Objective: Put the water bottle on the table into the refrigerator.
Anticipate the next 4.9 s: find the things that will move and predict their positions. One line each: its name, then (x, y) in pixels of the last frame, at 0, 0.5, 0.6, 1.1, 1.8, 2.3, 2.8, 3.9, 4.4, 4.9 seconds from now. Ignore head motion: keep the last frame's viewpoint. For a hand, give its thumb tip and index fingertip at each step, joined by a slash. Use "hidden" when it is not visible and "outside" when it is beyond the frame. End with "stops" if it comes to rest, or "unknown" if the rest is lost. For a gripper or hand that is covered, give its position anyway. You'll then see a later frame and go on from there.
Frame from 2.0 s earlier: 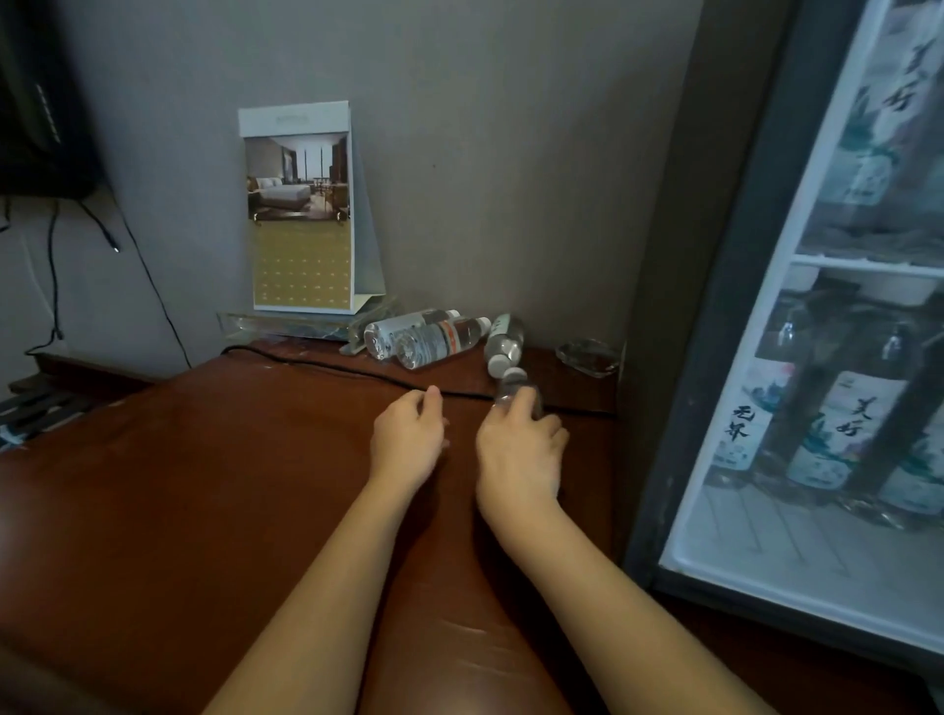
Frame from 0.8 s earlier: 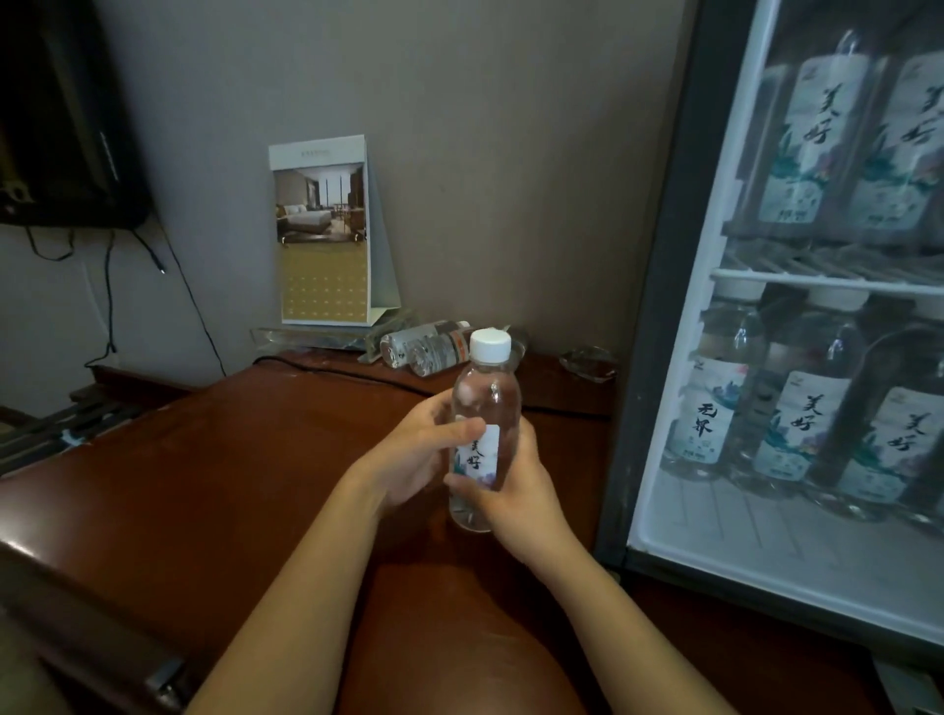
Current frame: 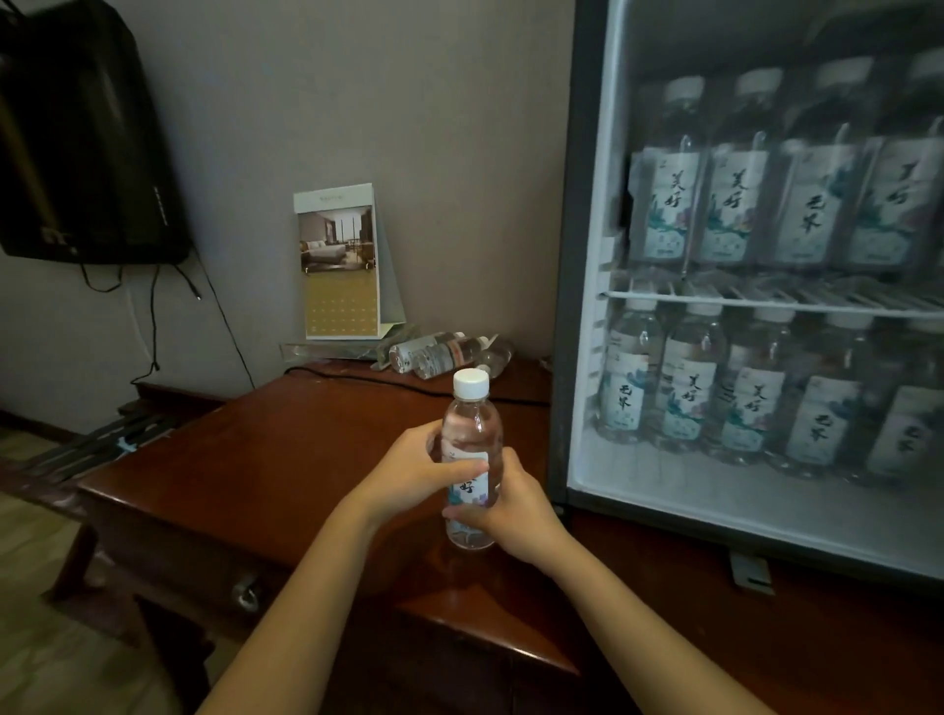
clear water bottle with white cap: (470, 463) (534, 495) (567, 505) (777, 514) outside outside outside outside stops
left hand: (487, 468)/(488, 438) (563, 526)/(543, 469) (594, 529)/(568, 463) (776, 508)/(779, 474) outside (891, 255)/(887, 267) (898, 319)/(892, 283) (890, 343)/(879, 264) (915, 362)/(911, 285) (576, 377)/(614, 373)
right hand: (441, 511)/(473, 453) (539, 573)/(564, 497) (564, 579)/(582, 499) (713, 568)/(742, 492) (909, 261)/outside (900, 261)/outside (920, 256)/outside (929, 303)/outside (923, 363)/outside (660, 363)/(636, 359)

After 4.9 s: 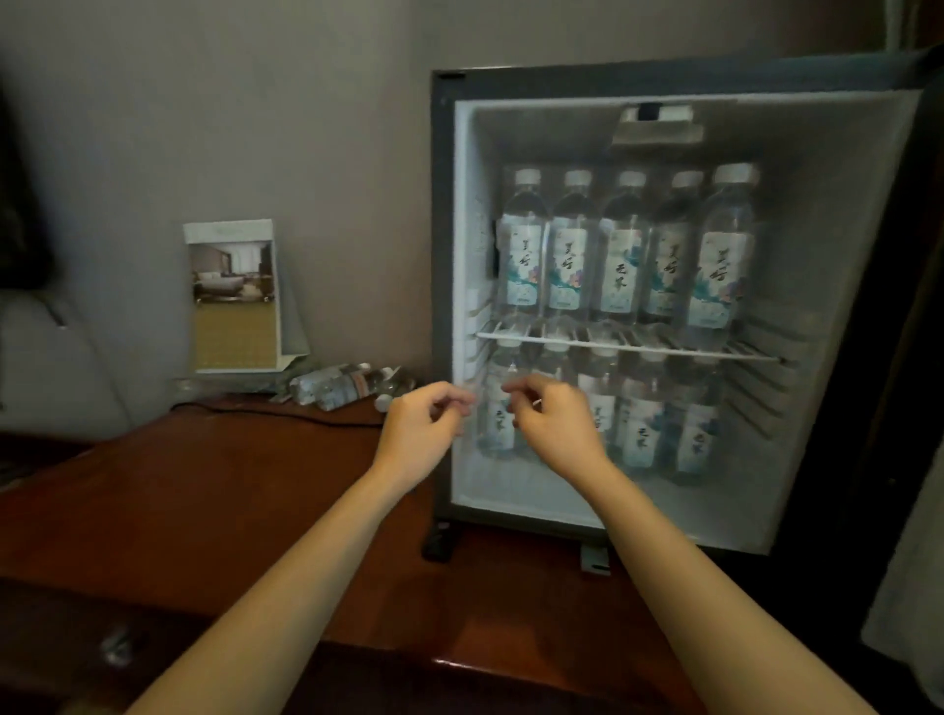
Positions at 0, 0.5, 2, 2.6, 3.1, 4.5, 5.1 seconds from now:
clear water bottle with white cap: (395, 391) (395, 391) (390, 387) (388, 385) (360, 385) (372, 456) (416, 536)
left hand: (451, 405)/(478, 401) (326, 454)/(346, 445) (326, 425)/(338, 417) (331, 424)/(340, 409) (356, 433)/(326, 388) (376, 486)/(386, 458) (426, 567)/(429, 528)
right hand: (516, 392)/(499, 388) (372, 467)/(361, 465) (370, 415)/(380, 393) (378, 388)/(386, 380) (364, 345)/(379, 347) (350, 515)/(384, 433) (386, 610)/(415, 522)

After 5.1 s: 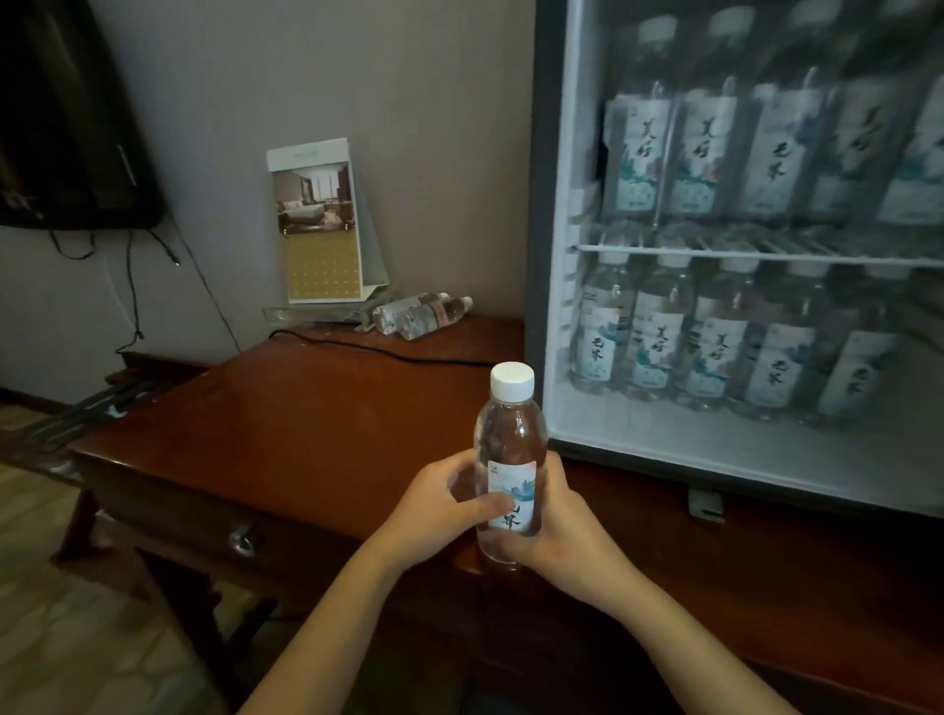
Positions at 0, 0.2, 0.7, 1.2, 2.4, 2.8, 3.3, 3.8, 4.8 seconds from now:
clear water bottle with white cap: (510, 467) (565, 468) (824, 125) (828, 131) (839, 126) stops
clear water bottle with white cap: (434, 315) (434, 315) (434, 315) (434, 315) (434, 315) (434, 315) (434, 315) (435, 316) (455, 337)
left hand: (520, 500)/(522, 459) (572, 482)/(569, 477) (872, 143)/(852, 110) (841, 164)/(807, 123) (812, 214)/(765, 186) (533, 283)/(553, 272) (402, 352)/(404, 343) (391, 345)/(395, 334) (405, 337)/(404, 337)
right hand: (478, 537)/(505, 452) (531, 526)/(561, 452) (749, 225)/(847, 111) (773, 207)/(838, 132) (838, 253)/(838, 210) (600, 344)/(574, 339) (436, 362)/(431, 360) (394, 314)/(407, 304) (434, 365)/(473, 339)

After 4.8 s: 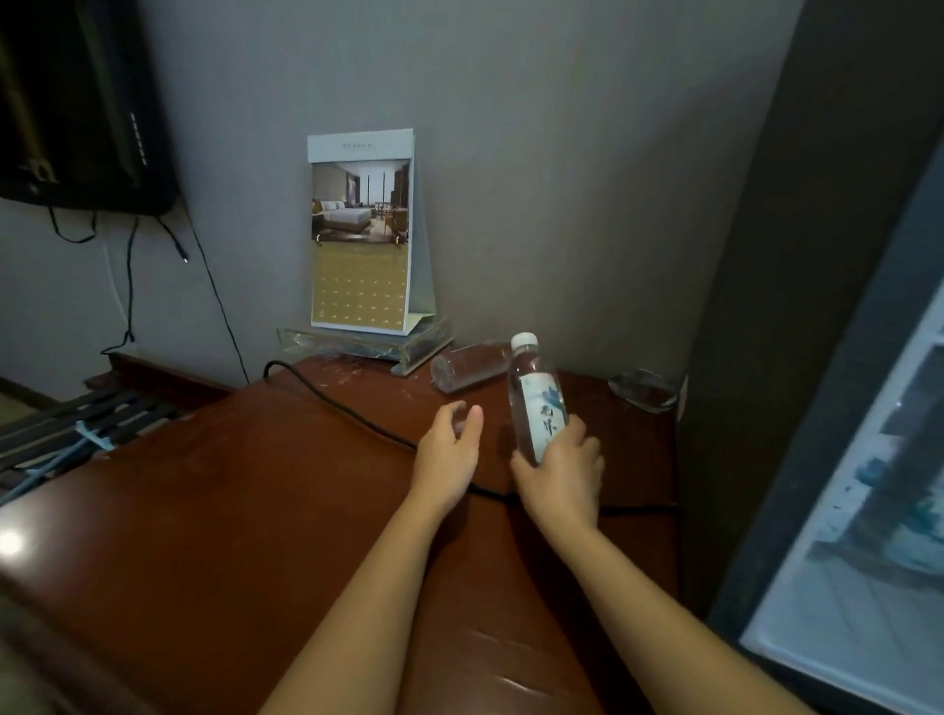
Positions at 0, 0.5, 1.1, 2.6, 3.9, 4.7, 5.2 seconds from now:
clear water bottle with white cap: (537, 405) (549, 457) (560, 481) outside outside outside outside
left hand: (477, 407)/(470, 401) (547, 414)/(560, 425) (593, 488)/(584, 439) unknown
right hand: (515, 452)/(572, 419) (515, 516)/(593, 451) (515, 567)/(593, 464) outside outside outside outside

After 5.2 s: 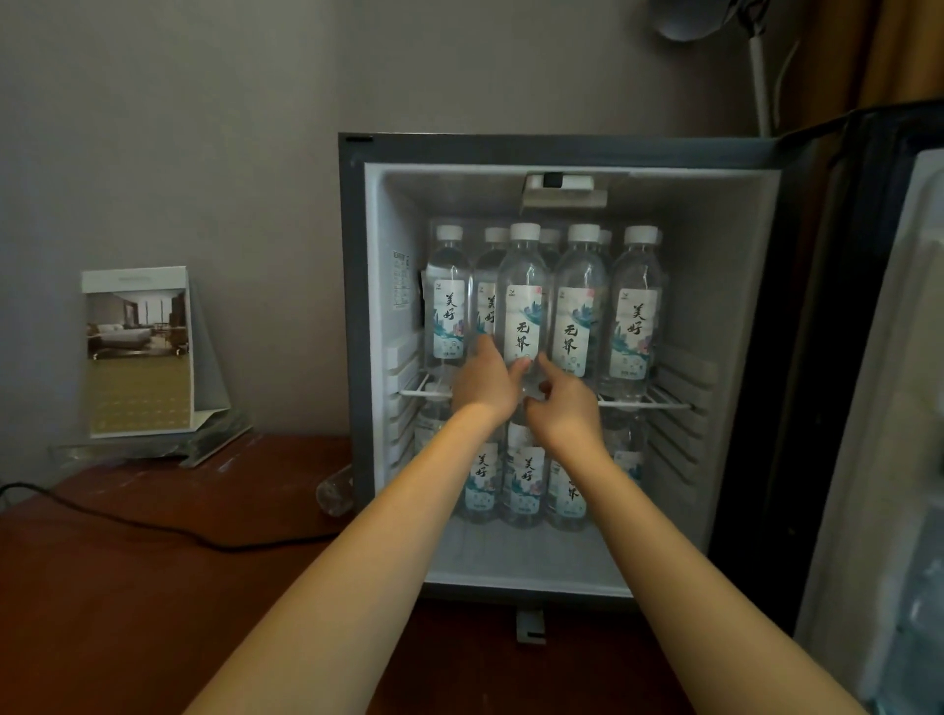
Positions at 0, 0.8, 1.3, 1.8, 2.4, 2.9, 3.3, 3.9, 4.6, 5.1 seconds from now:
clear water bottle with white cap: (338, 491) (338, 491) (338, 491) (338, 491) (338, 491) (338, 491) (338, 491) (338, 491) (350, 474) (313, 489)
left hand: (523, 353)/(497, 346) (566, 371)/(484, 328) (551, 377)/(479, 326) (318, 473)/(323, 449) (560, 350)/(493, 314) (573, 368)/(488, 312) (533, 383)/(477, 325) (241, 498)/(238, 483) (331, 482)/(337, 475) (291, 462)/(303, 485)
right hand: (532, 395)/(541, 346) (572, 340)/(656, 282) (607, 364)/(646, 343) (435, 459)/(426, 479) (556, 223)/(606, 210) (565, 226)/(607, 206) (563, 356)/(558, 349) (291, 554)/(303, 513) (347, 475)/(356, 479) (336, 478)/(334, 481)

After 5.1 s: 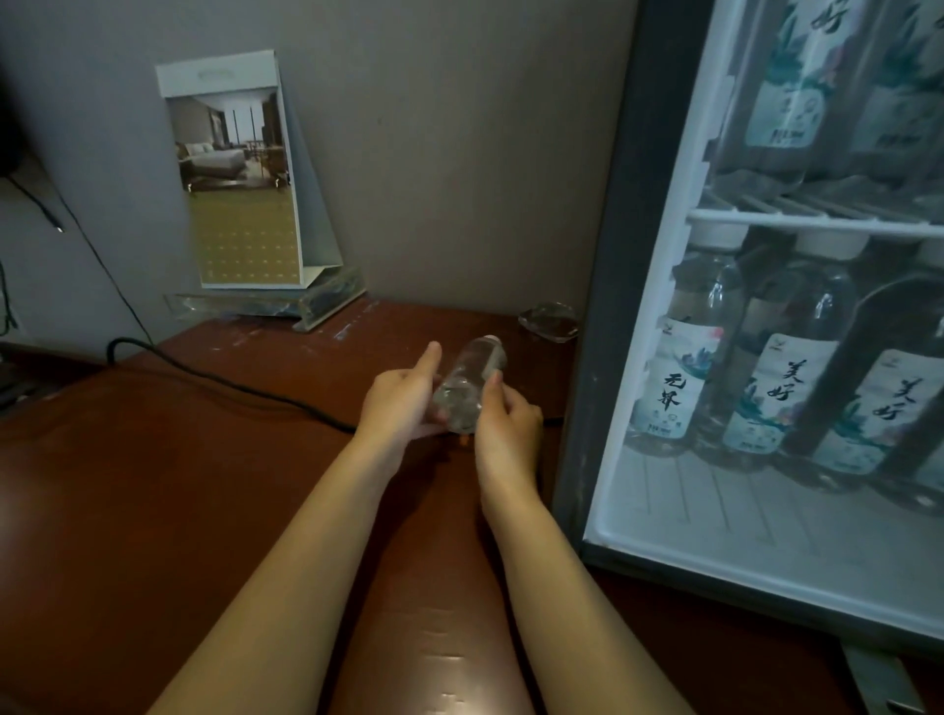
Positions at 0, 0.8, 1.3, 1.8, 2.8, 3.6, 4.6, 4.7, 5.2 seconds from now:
clear water bottle with white cap: (468, 383) (428, 401) (408, 387) (432, 468) (918, 676) outside outside outside outside
left hand: (430, 338)/(446, 372) (417, 350)/(407, 392) (438, 353)/(426, 319) (482, 415)/(469, 374) outside/(823, 597) outside (927, 62)/(827, 76) (919, 75)/(828, 81) (913, 79)/(817, 86)
right hand: (497, 370)/(487, 371) (422, 425)/(466, 375) (360, 449)/(426, 401) (379, 518)/(440, 455) outside/(828, 646) outside (928, 189)/outside (929, 204)/outside outside/(932, 106)

